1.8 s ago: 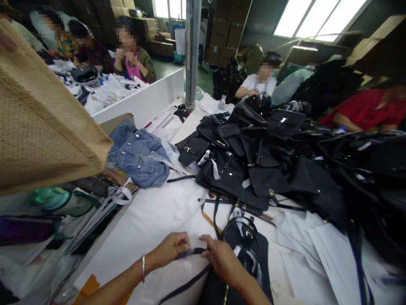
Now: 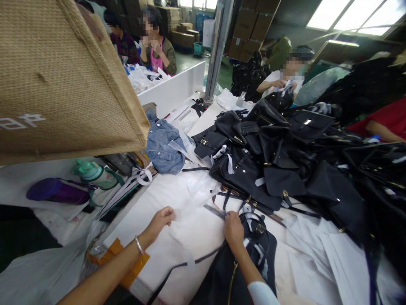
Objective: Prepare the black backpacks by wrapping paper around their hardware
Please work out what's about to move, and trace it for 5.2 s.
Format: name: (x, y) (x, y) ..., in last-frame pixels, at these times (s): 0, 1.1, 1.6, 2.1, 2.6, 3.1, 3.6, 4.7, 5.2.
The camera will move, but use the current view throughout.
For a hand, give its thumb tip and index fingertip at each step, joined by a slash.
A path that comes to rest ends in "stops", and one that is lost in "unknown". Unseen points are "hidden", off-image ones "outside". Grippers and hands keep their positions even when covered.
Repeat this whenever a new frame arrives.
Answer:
black backpack with gold zipper: (241, 267) (237, 275) (240, 268) (243, 251) (239, 250) (239, 249) (244, 250) (253, 263) (251, 263)
small translucent paper wrapper: (214, 211) hidden (205, 211) stops
small translucent paper wrapper: (181, 216) (205, 229) (199, 225) (190, 211) (190, 217) (193, 218) (197, 226) (209, 231) (201, 221)
left hand: (177, 217)/(177, 221) (204, 235)/(207, 230) (199, 221)/(197, 222) (188, 210)/(189, 211) (189, 212)/(189, 213) (191, 218)/(192, 218) (196, 219)/(196, 222) (207, 225)/(205, 227) (206, 223)/(197, 211)
right hand: (228, 218)/(227, 216) (210, 229)/(212, 242) (211, 222)/(207, 234) (186, 260)/(181, 258) (239, 238)/(231, 223) (235, 228)/(230, 213) (223, 239)/(215, 228) (219, 256)/(217, 244) (213, 251)/(214, 239)

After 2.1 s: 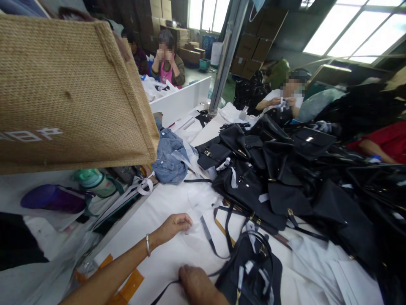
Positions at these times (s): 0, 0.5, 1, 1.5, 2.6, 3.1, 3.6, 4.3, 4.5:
black backpack with gold zipper: (249, 276) (246, 277) (246, 276) (252, 278) (262, 294) stops
small translucent paper wrapper: (192, 227) (193, 234) (196, 236) (199, 245) (212, 252) (204, 240) (208, 235) (220, 244) (213, 244)
left hand: (191, 227)/(191, 227) (192, 229)/(191, 229) (194, 235)/(195, 236) (199, 237)/(199, 240) (211, 245)/(208, 247) (210, 242)/(199, 227) (212, 245)/(198, 229) (219, 256)/(214, 265) (218, 260)/(215, 271)
right hand: (185, 284)/(180, 281) (246, 263)/(238, 244) (242, 250)/(236, 233) (228, 262)/(219, 249) (223, 283)/(222, 268) (217, 276)/(217, 261) (221, 286)/(221, 269) (224, 281)/(225, 264) (222, 266)/(225, 256)

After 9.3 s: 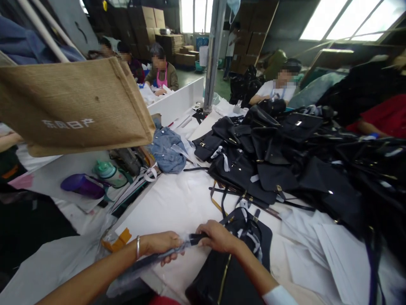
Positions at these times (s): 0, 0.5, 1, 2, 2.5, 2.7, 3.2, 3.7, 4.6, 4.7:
black backpack with gold zipper: (233, 261) (249, 251) (254, 252) (266, 249) (269, 254) (269, 260) (273, 268) (282, 268) (279, 265) (277, 264)
long clear plastic strap sleeve: (147, 265) (165, 250) (182, 245) (199, 227) (206, 235) (206, 237) (212, 239) (224, 240) stops
left hand: (186, 239)/(184, 254) (197, 229)/(190, 243) (210, 225)/(206, 236) (216, 214)/(208, 220) (227, 218)/(221, 224) (227, 219)/(222, 224) (234, 223)/(229, 228) (242, 224)/(235, 230) (244, 224)/(241, 229) (245, 227)/(242, 230)
right hand: (199, 245)/(197, 235) (206, 235)/(201, 231) (207, 235)/(209, 228) (221, 230)/(220, 222) (229, 230)/(227, 226) (237, 228)/(237, 226) (244, 229)/(241, 229) (251, 235)/(245, 231) (248, 233)/(244, 232) (246, 235)/(243, 234)

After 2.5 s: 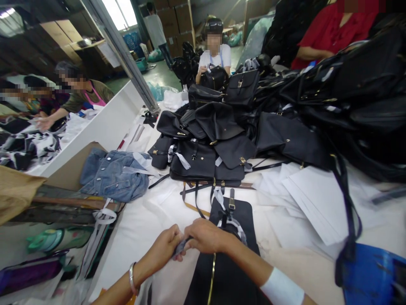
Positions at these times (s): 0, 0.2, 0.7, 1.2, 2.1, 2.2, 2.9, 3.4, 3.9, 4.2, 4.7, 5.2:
black backpack with gold zipper: (225, 258) (229, 263) (232, 269) (238, 266) (238, 262) (237, 261) (242, 261) (241, 262) (240, 263) (241, 264) (238, 266) (237, 267)
long clear plastic strap sleeve: (159, 271) (159, 273) (169, 272) (179, 269) (189, 261) (191, 260) (201, 257) (204, 257) (210, 256) (210, 257) (206, 260) (207, 262)
left hand: (184, 232)/(181, 241) (185, 232)/(181, 241) (195, 232)/(191, 240) (198, 232)/(195, 242) (206, 227)/(204, 235) (210, 227)/(207, 234) (213, 224)/(211, 230) (217, 225)/(217, 232) (224, 227)/(223, 232) (222, 226)/(221, 231) stops
right hand: (189, 245)/(189, 239) (201, 235)/(203, 231) (208, 232)/(207, 232) (215, 235)/(210, 234) (215, 233)/(213, 232) (215, 234)/(212, 234) (225, 235)/(223, 233) (229, 234)/(228, 232) (235, 232)/(232, 225) (232, 231)/(228, 231) (231, 232)/(226, 226) (239, 235)/(237, 237)

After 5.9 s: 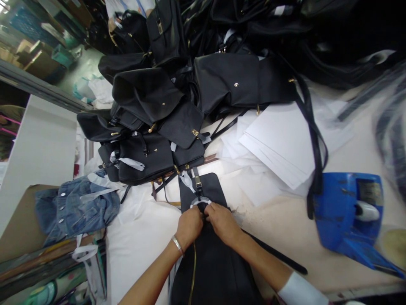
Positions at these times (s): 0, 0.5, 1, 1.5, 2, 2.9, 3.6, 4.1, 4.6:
black backpack with gold zipper: (211, 250) (209, 256) (202, 271) outside outside (200, 296) (203, 291) hidden hidden
long clear plastic strap sleeve: (174, 264) (175, 271) (179, 264) (179, 249) (207, 213) (206, 165) stops
white tissue paper strip: hidden hidden hidden hidden hidden hidden hidden (279, 213) (269, 216)
left hand: (199, 214)/(198, 214) (203, 213)/(203, 216) (200, 218)/(200, 226) outside (160, 232)/(170, 226) outside (183, 303)/(181, 296) unknown
right hand: (209, 216)/(206, 217) (205, 232)/(204, 232) (181, 247)/(183, 248) (189, 238)/(186, 237) (173, 272)/(177, 254) outside outside/(255, 291) (278, 226)/(261, 209) (290, 235)/(278, 227)

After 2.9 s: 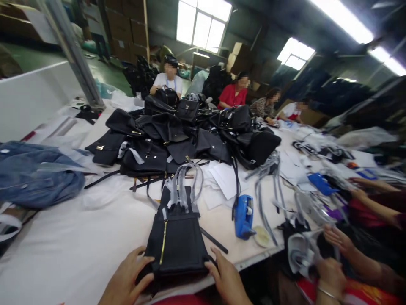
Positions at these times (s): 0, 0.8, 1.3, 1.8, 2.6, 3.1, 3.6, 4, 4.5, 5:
black backpack with gold zipper: (178, 237) (179, 235) hidden hidden (168, 248) (169, 245) (169, 241) stops
white tissue paper strip: hidden hidden (222, 203) (218, 204) (163, 244) (157, 240) (150, 239) (154, 237) (150, 241) (149, 240)
left hand: (150, 273)/(153, 259) (163, 245)/(154, 252) unknown
right hand: (209, 264)/(210, 249) (209, 230)/(208, 232) (221, 210)/(215, 201) (225, 212)/(220, 211) (162, 223)/(161, 204) unknown

